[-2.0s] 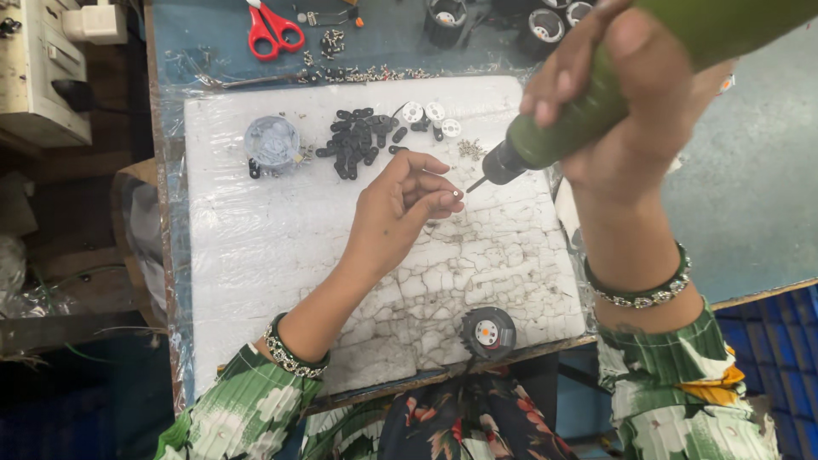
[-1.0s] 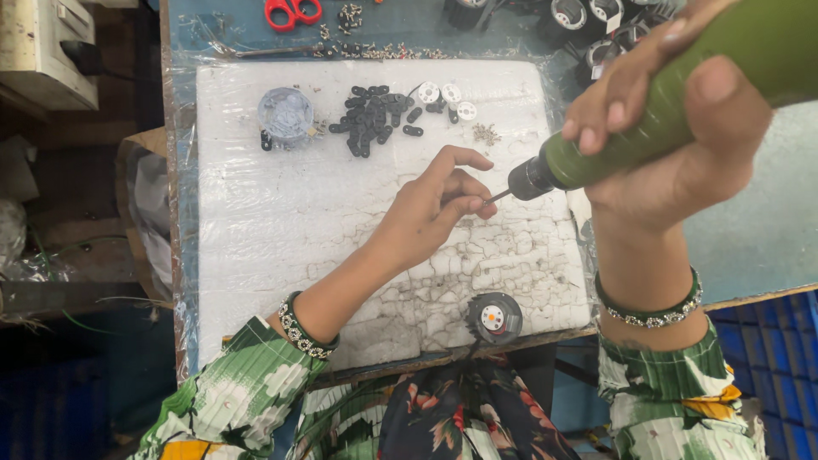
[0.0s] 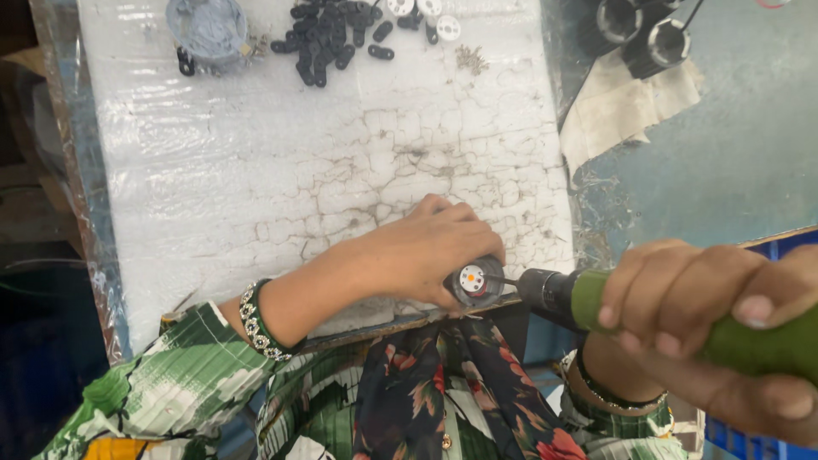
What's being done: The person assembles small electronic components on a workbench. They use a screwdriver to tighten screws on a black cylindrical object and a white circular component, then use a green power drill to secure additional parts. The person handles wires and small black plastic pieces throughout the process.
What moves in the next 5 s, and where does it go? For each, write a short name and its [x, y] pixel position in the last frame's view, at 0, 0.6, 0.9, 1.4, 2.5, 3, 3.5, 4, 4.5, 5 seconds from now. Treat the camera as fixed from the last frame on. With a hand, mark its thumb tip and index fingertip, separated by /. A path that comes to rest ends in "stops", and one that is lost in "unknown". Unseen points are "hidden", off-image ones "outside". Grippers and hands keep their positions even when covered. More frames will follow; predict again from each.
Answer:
green electric screwdriver: [703, 326] [656, 314] [638, 291] [628, 282] [629, 324] [628, 345] [631, 336] [677, 254] hidden hidden
black finned cylindrical lamp housing with wire: [476, 280] [475, 283] [478, 286] [475, 285] [481, 287] [482, 287] [483, 287] [478, 281] [490, 177] [497, 212]
left hand: [453, 318]/[494, 267] [456, 319]/[496, 265] [457, 317]/[492, 264] [464, 312]/[485, 266] [460, 317]/[497, 251] [468, 316]/[489, 259] [465, 315]/[494, 254] [470, 323]/[492, 264] [500, 197]/[490, 151] [507, 252]/[520, 188]
right hand: [811, 404]/[748, 309] [739, 382]/[683, 296] [653, 302]/[646, 263] [619, 288]/[607, 277] [691, 350]/[695, 301] [672, 354]/[702, 314] [665, 343]/[698, 304] [727, 238]/[736, 204] [768, 65]/[779, 34] [493, 255]/[524, 189]

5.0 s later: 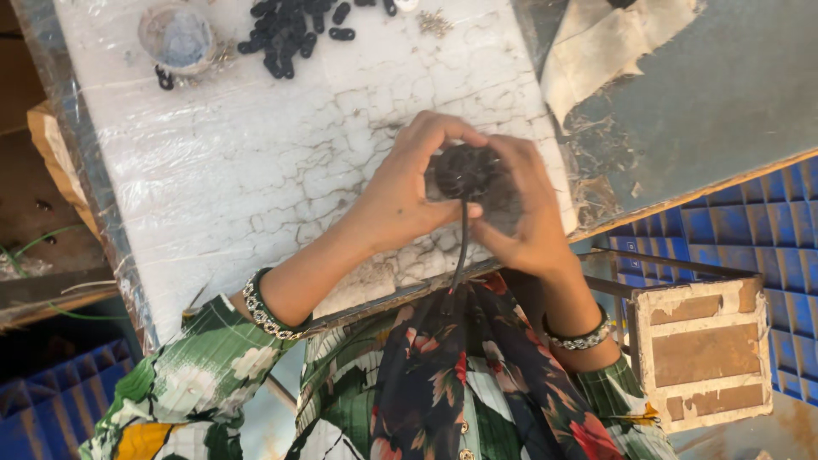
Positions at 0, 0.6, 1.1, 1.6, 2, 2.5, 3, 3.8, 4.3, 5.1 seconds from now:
black finned cylindrical lamp housing with wire: [465, 172] [490, 189] [464, 190] [452, 189] [452, 189] [460, 195] [458, 193] [479, 190] [477, 190] [471, 184]
small black oval plastic clip: [341, 33] [341, 33] [341, 33] [341, 33] [341, 33] [341, 33] [333, 51] hidden hidden hidden
left hand: [481, 211]/[479, 143] [472, 235]/[486, 181] [463, 186]/[449, 173] [455, 159]/[444, 156] [440, 150]/[437, 136] [346, 60]/[344, 33] [334, 56]/[330, 39] [463, 189]/[456, 174] [457, 189]/[457, 169] [449, 188]/[444, 172]
right hand: [471, 217]/[489, 144] [476, 203]/[519, 120] [458, 222]/[494, 134] [458, 226]/[482, 143] [459, 229]/[451, 156] [457, 231]/[449, 164] [454, 226]/[449, 164] [456, 219]/[462, 155] [457, 217]/[464, 152] [446, 217]/[471, 175]

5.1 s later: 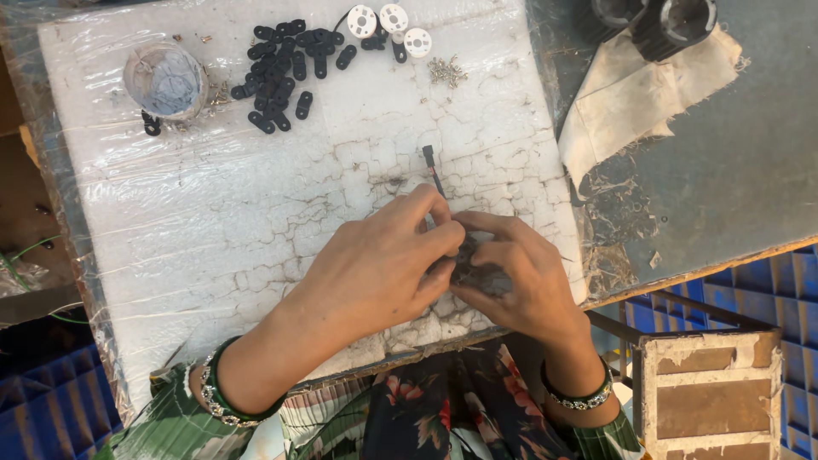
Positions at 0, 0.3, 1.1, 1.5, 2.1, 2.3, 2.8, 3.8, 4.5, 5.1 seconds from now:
black finned cylindrical lamp housing with wire: [476, 259] [470, 262] [470, 258] [471, 258] [454, 259] [453, 258] [453, 264] stops
tiny silver screw: hidden hidden hidden hidden hidden hidden hidden hidden [278, 122] [389, 130]
left hand: [450, 268]/[445, 249] [448, 272]/[447, 250] [448, 299]/[452, 263] [451, 300]/[453, 269] [453, 303]/[456, 266] [450, 301]/[456, 265] [449, 307]/[454, 269] [451, 307]/[457, 270] stops
right hand: [448, 286]/[477, 249] [452, 287]/[465, 253] [458, 287]/[487, 245] [456, 290]/[479, 236] [464, 106]/[449, 95] [455, 101]/[449, 96] [511, 116]/[510, 109] outside [288, 109]/[273, 91] [400, 103]/[381, 51]

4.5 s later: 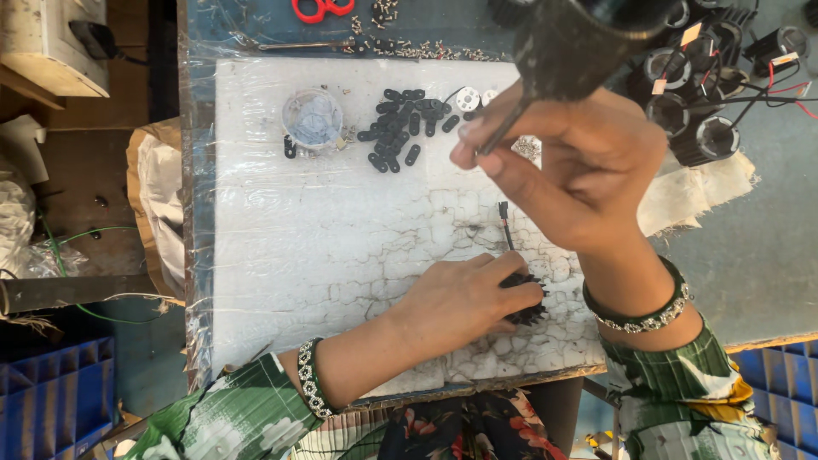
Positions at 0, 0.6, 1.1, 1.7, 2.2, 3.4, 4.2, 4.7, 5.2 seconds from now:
green electric screwdriver: [594, 32] [718, 41] [756, 12] hidden hidden [725, 346] [692, 316] stops
tiny silver screw: [479, 155] [558, 173] [629, 109] hidden hidden hidden hidden hidden hidden
left hand: [514, 333]/[531, 298] [513, 333]/[527, 298] [514, 335]/[527, 299] [519, 338]/[531, 302] [525, 348]/[535, 305] [517, 332]/[533, 305] stops
right hand: [486, 148]/[488, 135] [569, 157]/[574, 124] [643, 100]/[651, 66] [595, 5]/outside outside [770, 392]/outside [709, 350]/[779, 341] [763, 369]/[765, 347] [787, 360]/[772, 343]

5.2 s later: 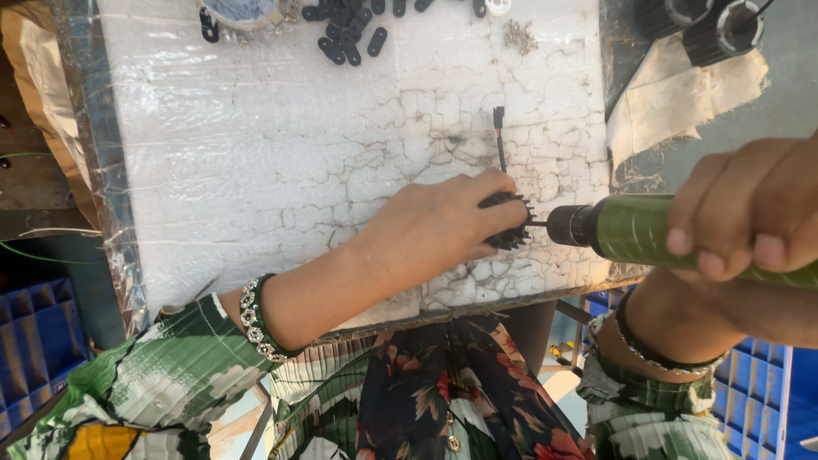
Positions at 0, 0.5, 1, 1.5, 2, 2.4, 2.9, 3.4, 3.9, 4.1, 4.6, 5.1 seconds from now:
green electric screwdriver: [690, 234] [739, 217] [791, 203] outside outside [767, 88] [729, 101] [729, 114] [731, 117] [738, 118] [728, 122] [716, 188]
tiny silver screw: hidden hidden hidden hidden hidden [507, 131] [508, 135] [522, 140] [520, 143] [519, 146] [519, 145] [515, 192]
left hand: [491, 254]/[514, 215] [449, 138]/[431, 107] [399, 105]/[389, 97] [473, 64]/[476, 46] [472, 74]/[472, 66] [500, 134]/[502, 128] [503, 135]/[507, 131] [522, 150]/[533, 114] [522, 157]/[531, 114] [513, 152]/[530, 99] [512, 149]/[539, 94] [486, 266]/[525, 166]
right hand: [795, 279]/[776, 260] outside/[803, 218] outside outside outside outside outside/[817, 99] outside outside outside outside [779, 235]/outside

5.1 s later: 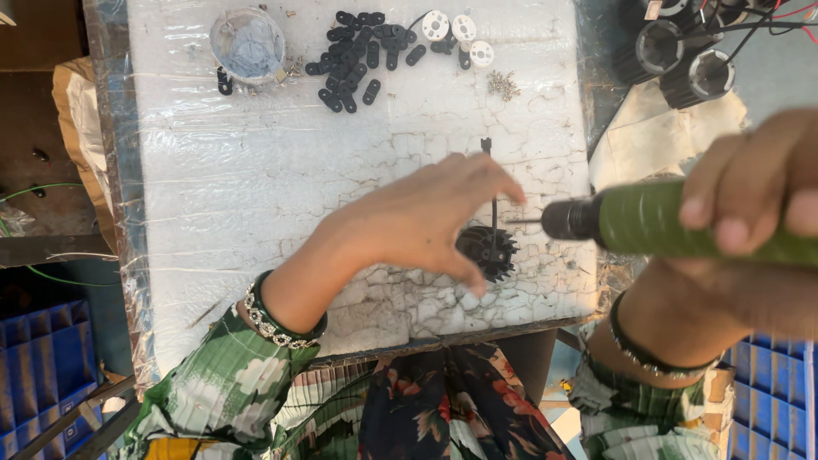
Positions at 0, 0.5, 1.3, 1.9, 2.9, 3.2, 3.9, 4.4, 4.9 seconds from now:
green electric screwdriver: [690, 220] [684, 293] [680, 297] [683, 275] [696, 255] outside hidden hidden hidden
black finned cylindrical lamp housing with wire: [486, 253] [487, 255] [488, 254] [485, 253] [485, 253] [495, 257] outside outside outside
left hand: [484, 291]/[519, 197] [470, 295]/[497, 235] [469, 281]/[497, 232] [472, 280]/[496, 227] [469, 281]/[494, 226] [483, 280]/[516, 227] [520, 255]/[548, 189] [510, 260]/[529, 210] [520, 272]/[539, 222]
right hand: [750, 263]/[803, 223] outside/[726, 304] outside/[719, 240] outside/[739, 274] outside/[783, 201] outside [760, 193]/outside outside [509, 371]/[521, 347]

